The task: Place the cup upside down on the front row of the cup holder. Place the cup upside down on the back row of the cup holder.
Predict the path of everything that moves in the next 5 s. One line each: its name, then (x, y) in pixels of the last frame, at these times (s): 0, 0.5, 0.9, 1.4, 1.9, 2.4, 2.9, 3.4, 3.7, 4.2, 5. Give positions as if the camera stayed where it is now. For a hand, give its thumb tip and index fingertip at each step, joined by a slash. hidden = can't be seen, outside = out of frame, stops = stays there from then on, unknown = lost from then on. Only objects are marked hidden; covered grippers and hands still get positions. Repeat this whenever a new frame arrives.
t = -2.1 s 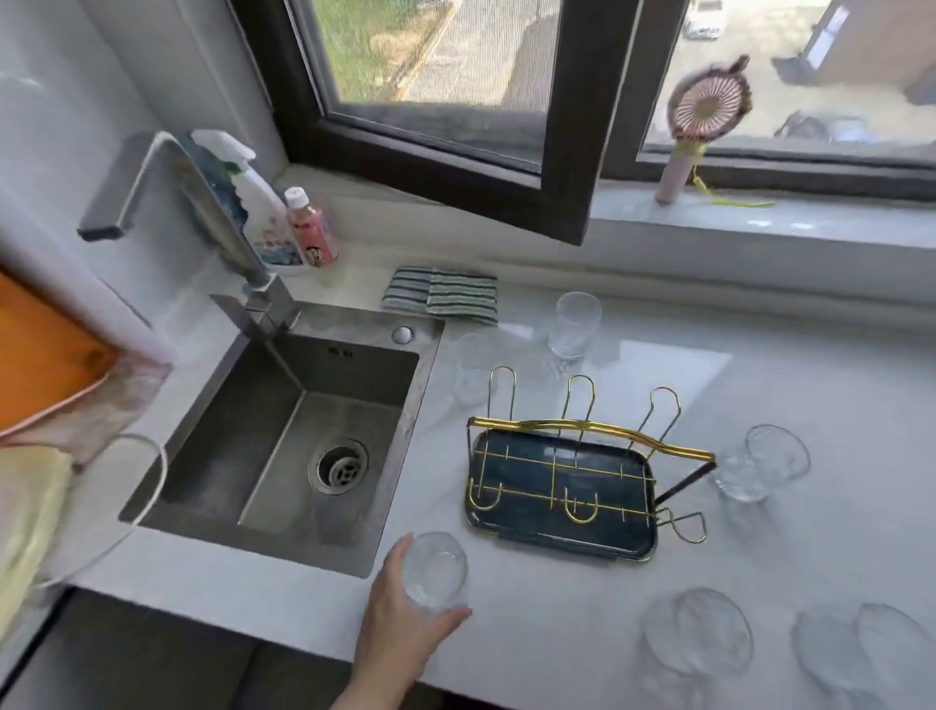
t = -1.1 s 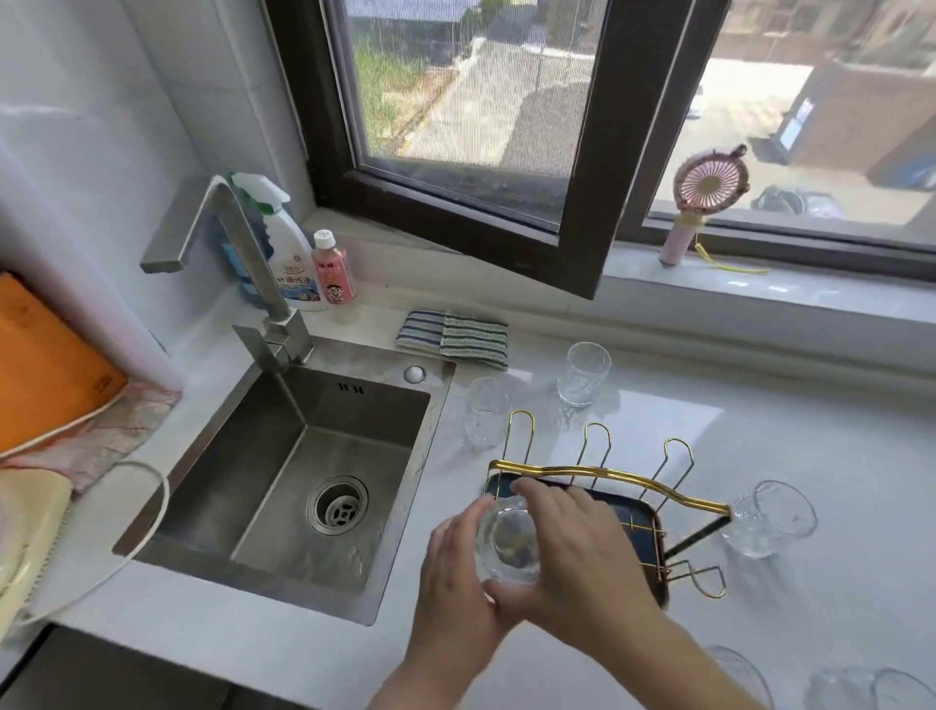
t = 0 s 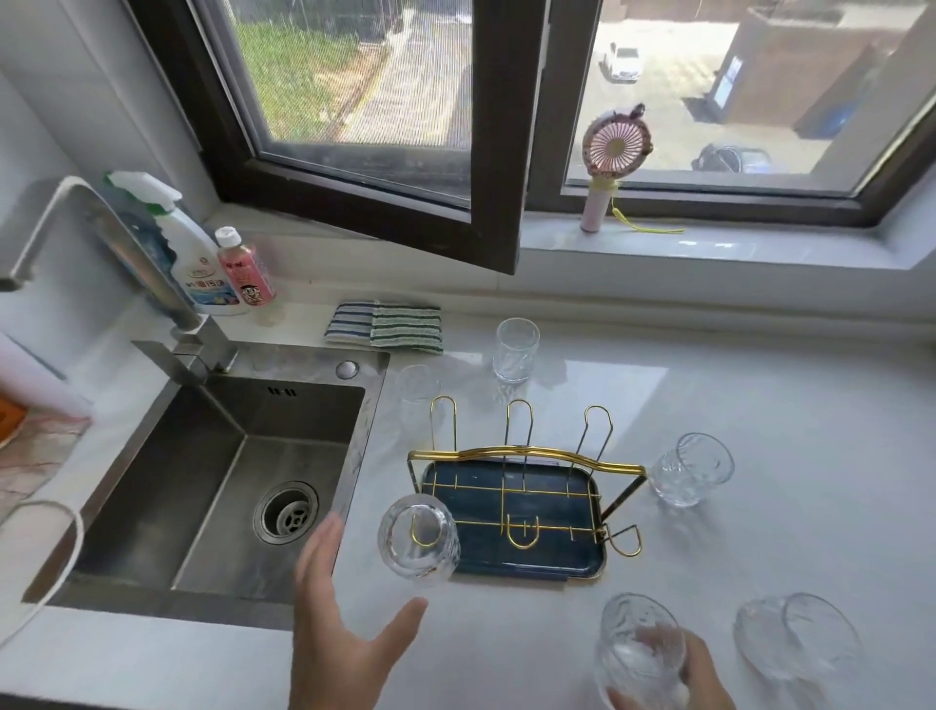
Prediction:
clear textured glass cup: (600, 616) (563, 585) (541, 537) (519, 544) (514, 535) stops
clear textured glass cup: (797, 637) (797, 637) (794, 637) (794, 640) (782, 612) (665, 540) (618, 554) (622, 534) stops
clear textured glass cup: (690, 470) (690, 470) (690, 470) (690, 470) (690, 470) (690, 470) (690, 470) (689, 471) (697, 463) (617, 407) (599, 424)
left hand: (429, 605)/(349, 513) (588, 647)/(554, 532) (569, 582)/(527, 494) (544, 600)/(499, 493) (560, 643)/(536, 541) (484, 557)/(437, 460) (454, 553)/(400, 459) (436, 476)/(401, 419) (449, 459)/(422, 404) (475, 466)/(457, 419) (478, 478)/(466, 429)

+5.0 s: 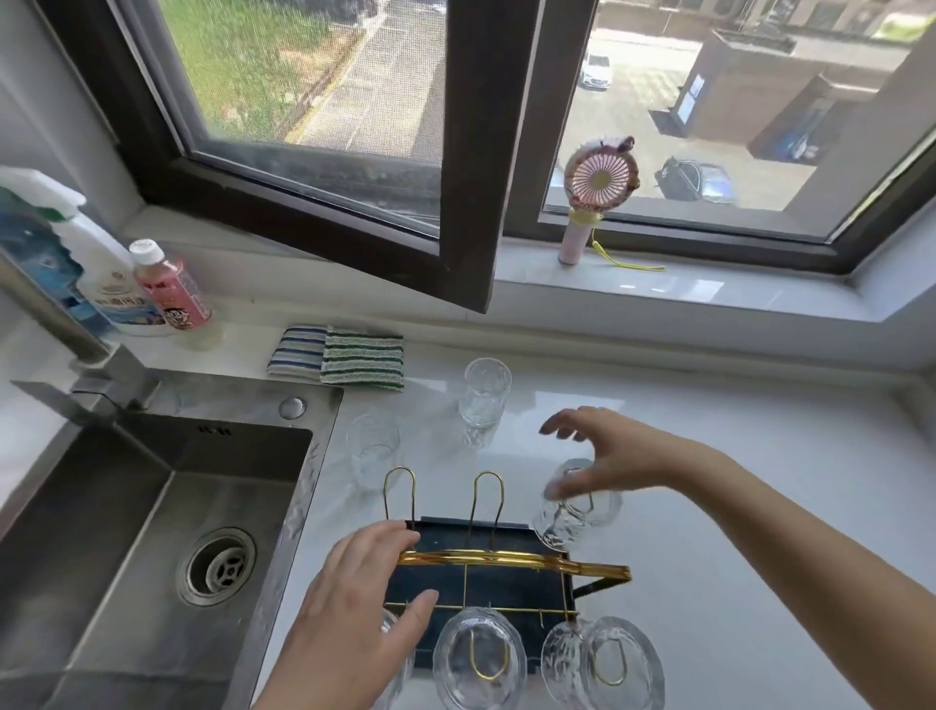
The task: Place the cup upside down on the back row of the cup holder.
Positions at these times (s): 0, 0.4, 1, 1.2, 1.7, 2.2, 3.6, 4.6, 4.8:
clear textured glass cup: (484, 392) (479, 390) (480, 401) (489, 422) (486, 464) (482, 495) stops
clear textured glass cup: (374, 451) (374, 451) hidden hidden hidden hidden (401, 522) (392, 475) (393, 485)
left hand: (438, 586)/(426, 519) (395, 573)/(376, 523) (475, 462)/(442, 389) (499, 448)/(453, 378) (498, 495)/(489, 406) (495, 506)/(481, 413) (372, 577)/(371, 468) (371, 554)/(373, 544) (372, 553)/(373, 539)
right hand: (545, 499)/(538, 433) (468, 413)/(486, 346) (490, 396)/(479, 376) (536, 441)/(530, 407) (535, 582)/(547, 580) (528, 579)/(549, 572) (505, 573)/(510, 471) (375, 505)/(376, 418) (375, 521)/(377, 432)

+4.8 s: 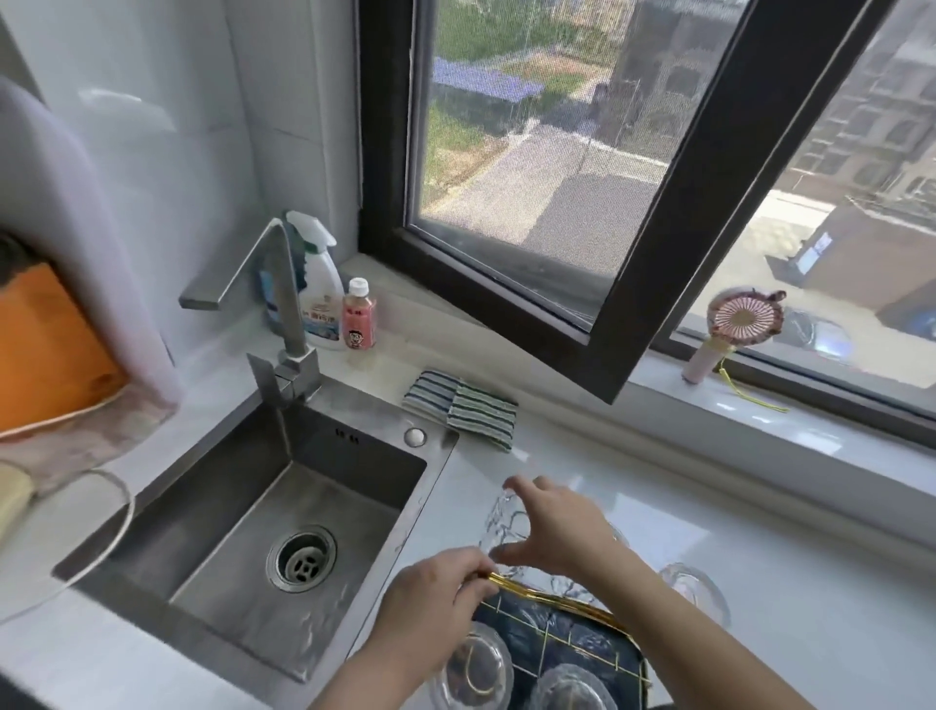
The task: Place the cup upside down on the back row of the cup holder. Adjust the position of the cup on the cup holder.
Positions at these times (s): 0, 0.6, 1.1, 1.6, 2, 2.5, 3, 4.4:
clear textured glass cup: (570, 691) (570, 691) hidden hidden hidden hidden hidden outside
left hand: (493, 578)/(497, 566) outside/(455, 628) outside/(468, 632) outside/(468, 627) outside/(472, 623) outside/(478, 633) outside/(458, 612) outside/(567, 658)
right hand: (487, 555)/(502, 478) (616, 706)/(618, 683) outside/(504, 596) outside/(500, 616) outside/(504, 638) outside/(505, 641) outside/(506, 610) outside/(586, 688)

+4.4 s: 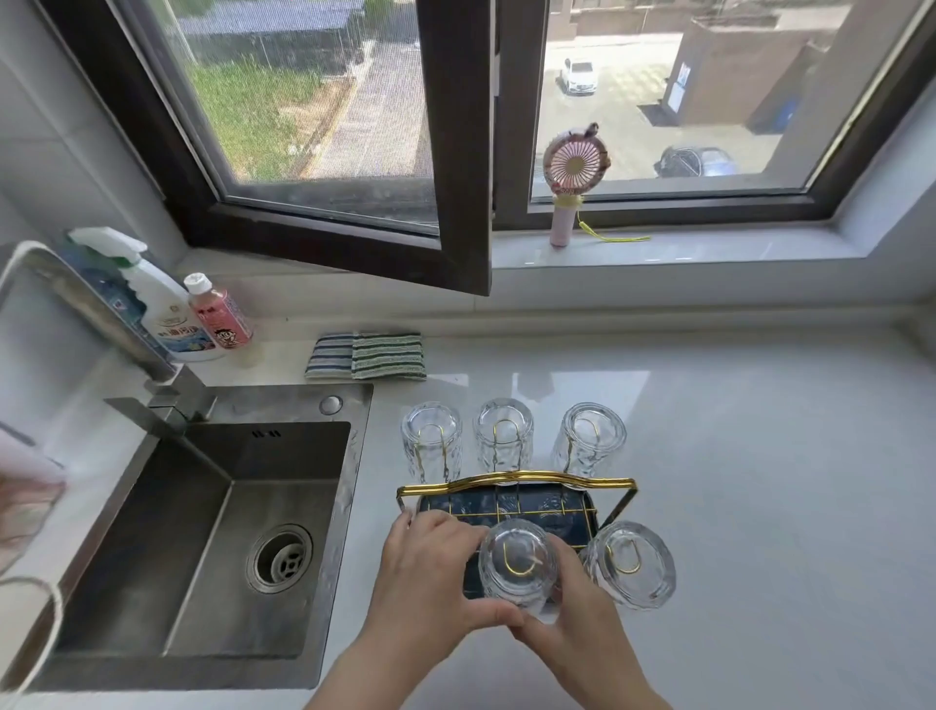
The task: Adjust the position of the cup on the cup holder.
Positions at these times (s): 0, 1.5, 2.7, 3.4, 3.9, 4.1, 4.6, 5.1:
left hand: (534, 613)/(498, 523) (533, 607)/(499, 520) (621, 627)/(624, 554) (595, 638)/(580, 540) (600, 640)/(583, 539) (609, 638)/(581, 545) (598, 449)/(568, 377) (590, 459)/(571, 406)
right hand: (494, 615)/(516, 539) (503, 601)/(542, 521) (600, 621)/(625, 526) (595, 608)/(614, 523) (593, 607)/(615, 519) (610, 635)/(627, 520) (609, 457)/(627, 402) (584, 474)/(584, 409)

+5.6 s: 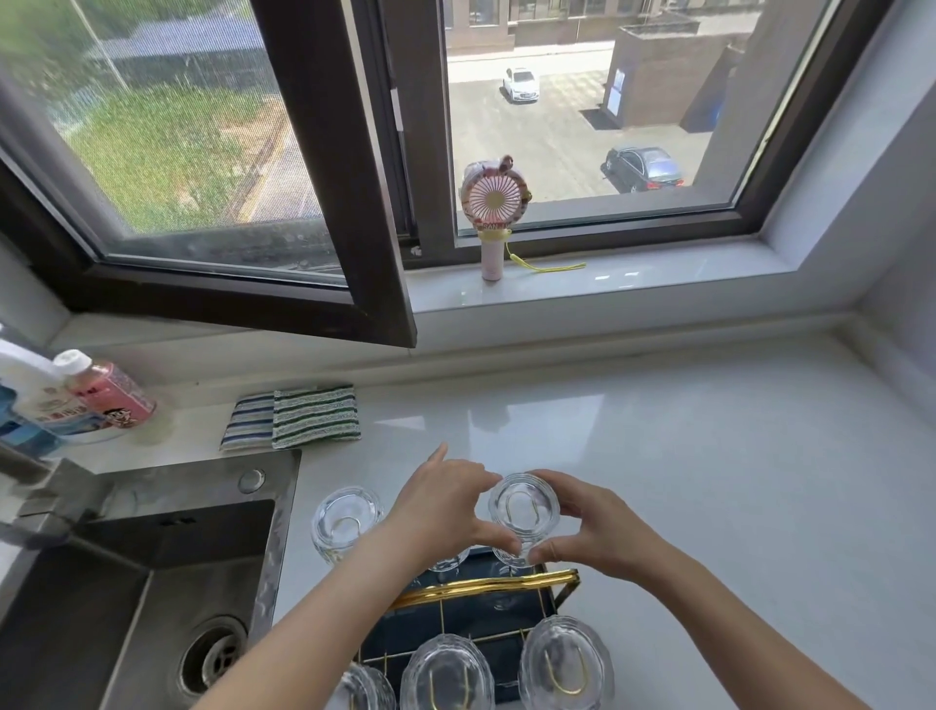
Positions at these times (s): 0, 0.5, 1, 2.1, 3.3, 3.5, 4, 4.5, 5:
clear textured glass cup: (524, 512) (523, 513) (521, 512) (466, 539) stops
clear textured glass cup: (448, 559) (448, 559) (448, 559) (448, 559) (412, 528) (406, 530) (373, 564) stops
left hand: (527, 543)/(505, 473) (527, 543)/(511, 481) (528, 540)/(509, 496) (421, 532)/(401, 460) (437, 551)/(418, 486) (410, 556)/(382, 453) (360, 561)/(337, 490) stops
right hand: (522, 559)/(517, 477) (521, 560)/(515, 478) (519, 557)/(515, 476) (459, 553)/(463, 445) (430, 563)/(441, 474) (425, 573)/(437, 455) (349, 557)/(358, 474) (347, 564)/(357, 484) (348, 565)/(359, 482)

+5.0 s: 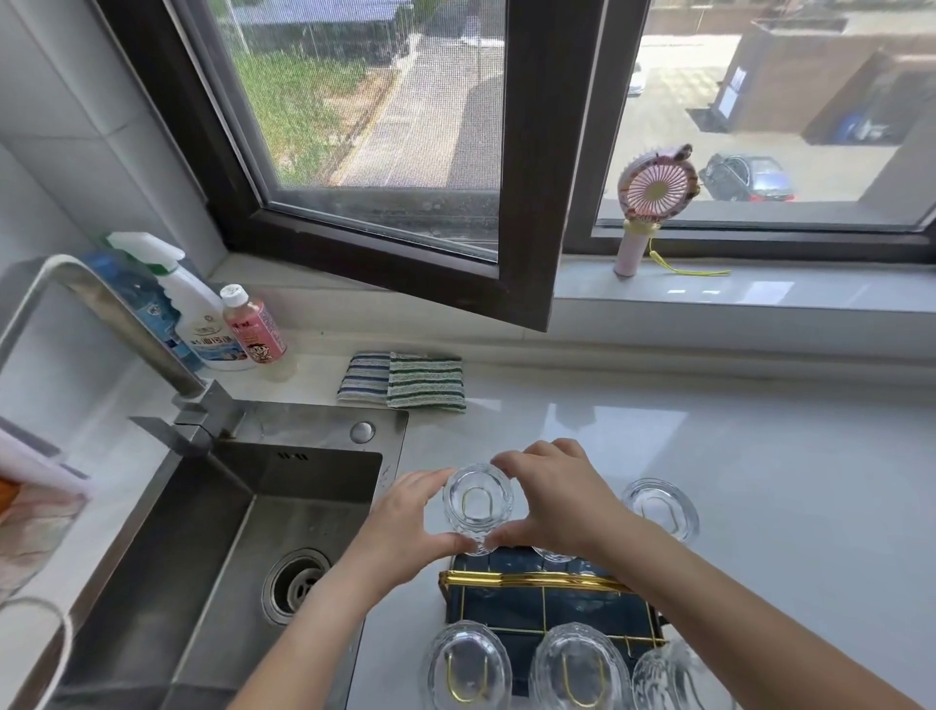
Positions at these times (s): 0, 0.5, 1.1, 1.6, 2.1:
left hand: (479, 538)/(460, 464) (430, 554)/(407, 498) outside/(444, 620) outside/(442, 608) (586, 486)/(553, 415)
right hand: (477, 532)/(488, 454) (553, 534)/(556, 472) outside/(586, 635) outside/(616, 622) (689, 516)/(701, 461)

